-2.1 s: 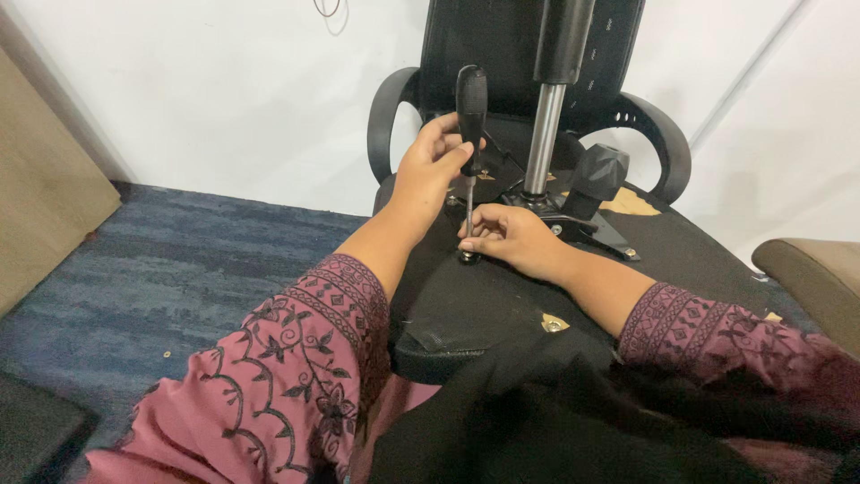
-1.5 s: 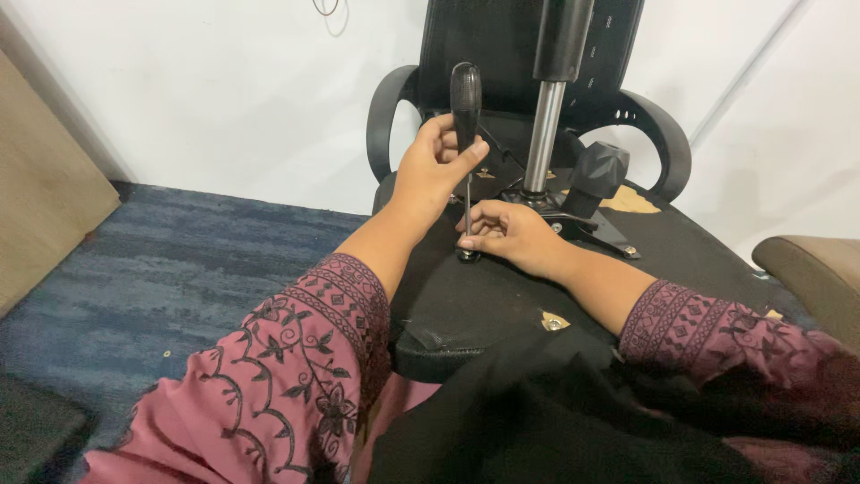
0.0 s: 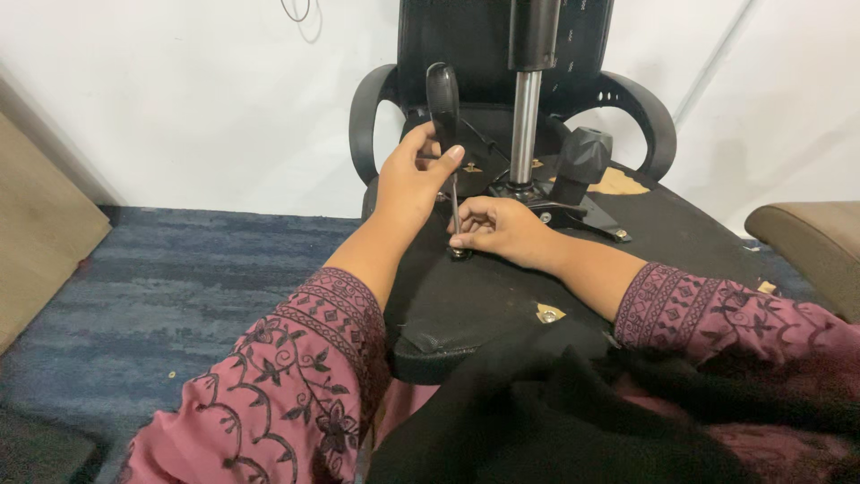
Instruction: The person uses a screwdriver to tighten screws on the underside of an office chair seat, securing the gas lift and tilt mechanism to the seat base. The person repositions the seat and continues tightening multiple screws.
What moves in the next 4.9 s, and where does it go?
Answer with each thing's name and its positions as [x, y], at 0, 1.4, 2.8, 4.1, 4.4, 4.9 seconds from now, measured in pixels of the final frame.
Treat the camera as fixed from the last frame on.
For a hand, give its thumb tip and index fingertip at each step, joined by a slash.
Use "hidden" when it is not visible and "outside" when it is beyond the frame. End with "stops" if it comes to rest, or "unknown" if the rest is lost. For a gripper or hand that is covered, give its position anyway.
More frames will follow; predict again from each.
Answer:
left hand: [461, 154]/[449, 130] [449, 144]/[448, 124] [450, 146]/[434, 116] [454, 153]/[433, 117] [460, 155]/[439, 121] [463, 157]/[442, 127]

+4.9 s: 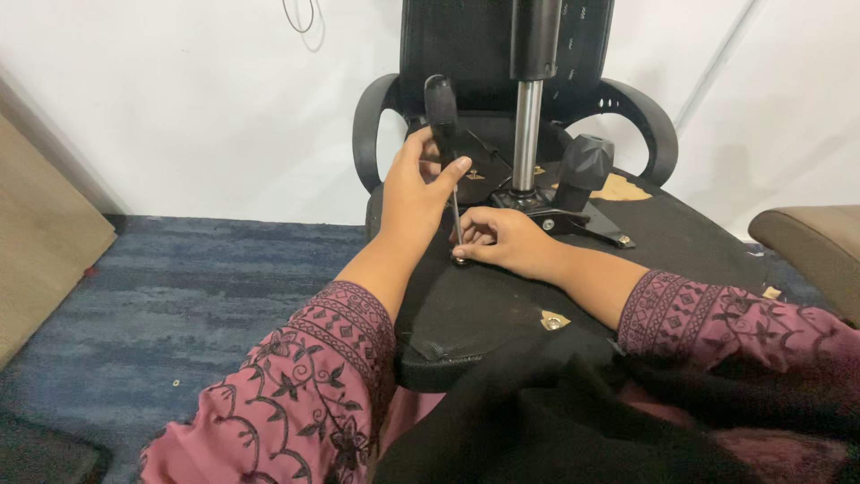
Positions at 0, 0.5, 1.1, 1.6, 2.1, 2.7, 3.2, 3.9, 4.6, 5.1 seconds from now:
black-handled screwdriver: [447, 147] [452, 147] [451, 147] [454, 145] [470, 147] [465, 145] [452, 147] [451, 147] [460, 147] [451, 148]
left hand: [464, 165]/[443, 136] [469, 166]/[448, 131] [465, 163]/[447, 130] [472, 164]/[452, 141] [485, 171]/[466, 145] [474, 164]/[460, 137] [464, 163]/[457, 143] [475, 162]/[464, 137] [475, 166]/[464, 154] [466, 160]/[458, 146]

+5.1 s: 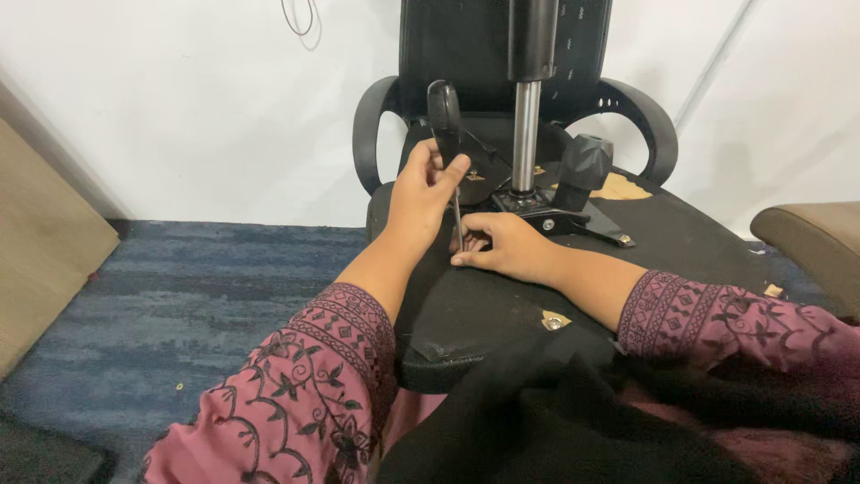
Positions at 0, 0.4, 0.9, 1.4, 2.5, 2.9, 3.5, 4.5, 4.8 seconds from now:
left hand: [465, 162]/[456, 148] [448, 157]/[449, 133] [451, 159]/[449, 133] [459, 167]/[459, 150] [463, 163]/[460, 156] [465, 166]/[461, 152] [465, 168]/[460, 153] [452, 159]/[453, 144] [470, 171]/[455, 147]
right hand: [457, 264]/[458, 251] [456, 263]/[462, 253] [457, 262]/[456, 248] [457, 265]/[459, 252] [461, 231]/[445, 230] [458, 235]/[452, 235] [472, 264]/[452, 249] [460, 251]/[453, 248] [458, 254]/[458, 251]

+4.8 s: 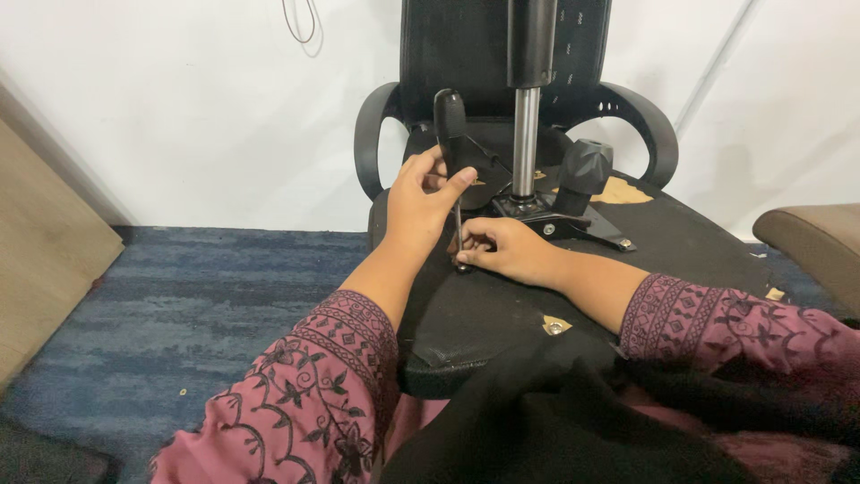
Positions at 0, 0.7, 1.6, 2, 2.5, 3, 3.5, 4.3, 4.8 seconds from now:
left hand: [471, 175]/[456, 151] [460, 168]/[452, 141] [468, 175]/[453, 148] [460, 171]/[442, 135] [472, 170]/[456, 162] [463, 168]/[453, 147] [458, 167]/[466, 158] [478, 177]/[464, 169] [464, 171]/[468, 156]

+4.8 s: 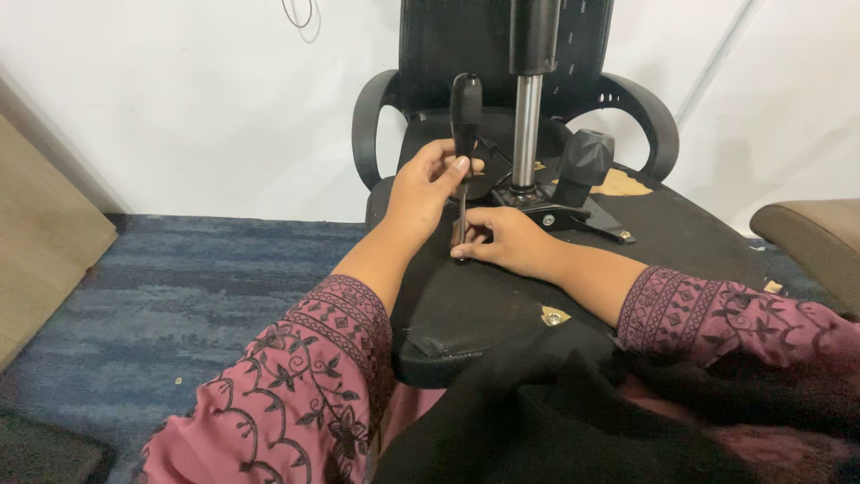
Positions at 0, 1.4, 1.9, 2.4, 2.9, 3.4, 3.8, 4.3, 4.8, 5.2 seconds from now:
black-handled screwdriver: [464, 145] [451, 145] [453, 145] [446, 145] [448, 143] [447, 143] [449, 141] [444, 141] [452, 140] [458, 142]
left hand: [465, 161]/[469, 145] [450, 152]/[456, 140] [452, 155]/[453, 137] [453, 152]/[451, 139] [459, 152]/[450, 134] [445, 148]/[446, 132] [456, 149]/[457, 142] [439, 142]/[460, 136] [452, 145]/[462, 138] [469, 151]/[481, 149]
right hand: [457, 255]/[459, 248] [457, 248]/[457, 240] [458, 248]/[458, 240] [459, 240]/[456, 233] [460, 224]/[453, 225] [462, 220]/[448, 215] [460, 228]/[456, 224] [458, 224]/[447, 211] [460, 222]/[446, 216] [461, 227]/[458, 223]

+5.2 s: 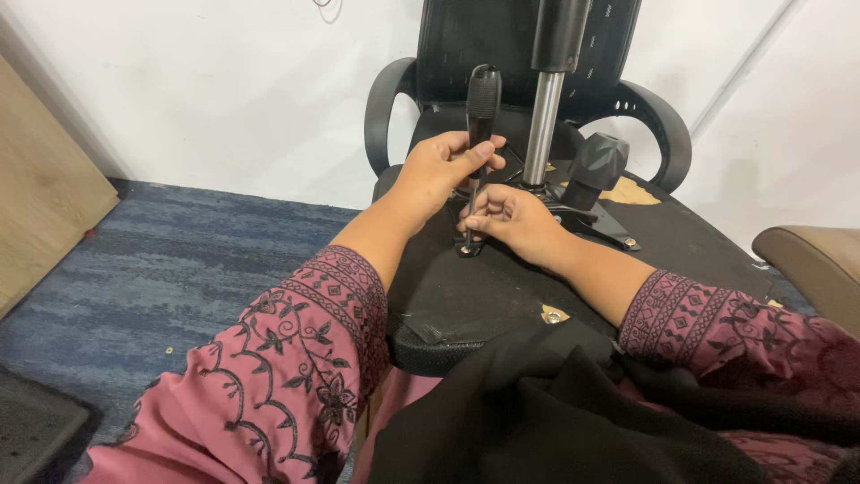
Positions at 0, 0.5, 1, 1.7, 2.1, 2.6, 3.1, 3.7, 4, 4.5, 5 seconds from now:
left hand: [490, 145]/[501, 144] [481, 136]/[487, 146] [483, 147]/[495, 150] [491, 150]/[485, 141] [488, 148]/[482, 143] [478, 142]/[498, 144] [489, 148]/[498, 144] [485, 146]/[497, 143] [483, 140]/[502, 147] [477, 138]/[501, 150] [482, 140]/[492, 147]

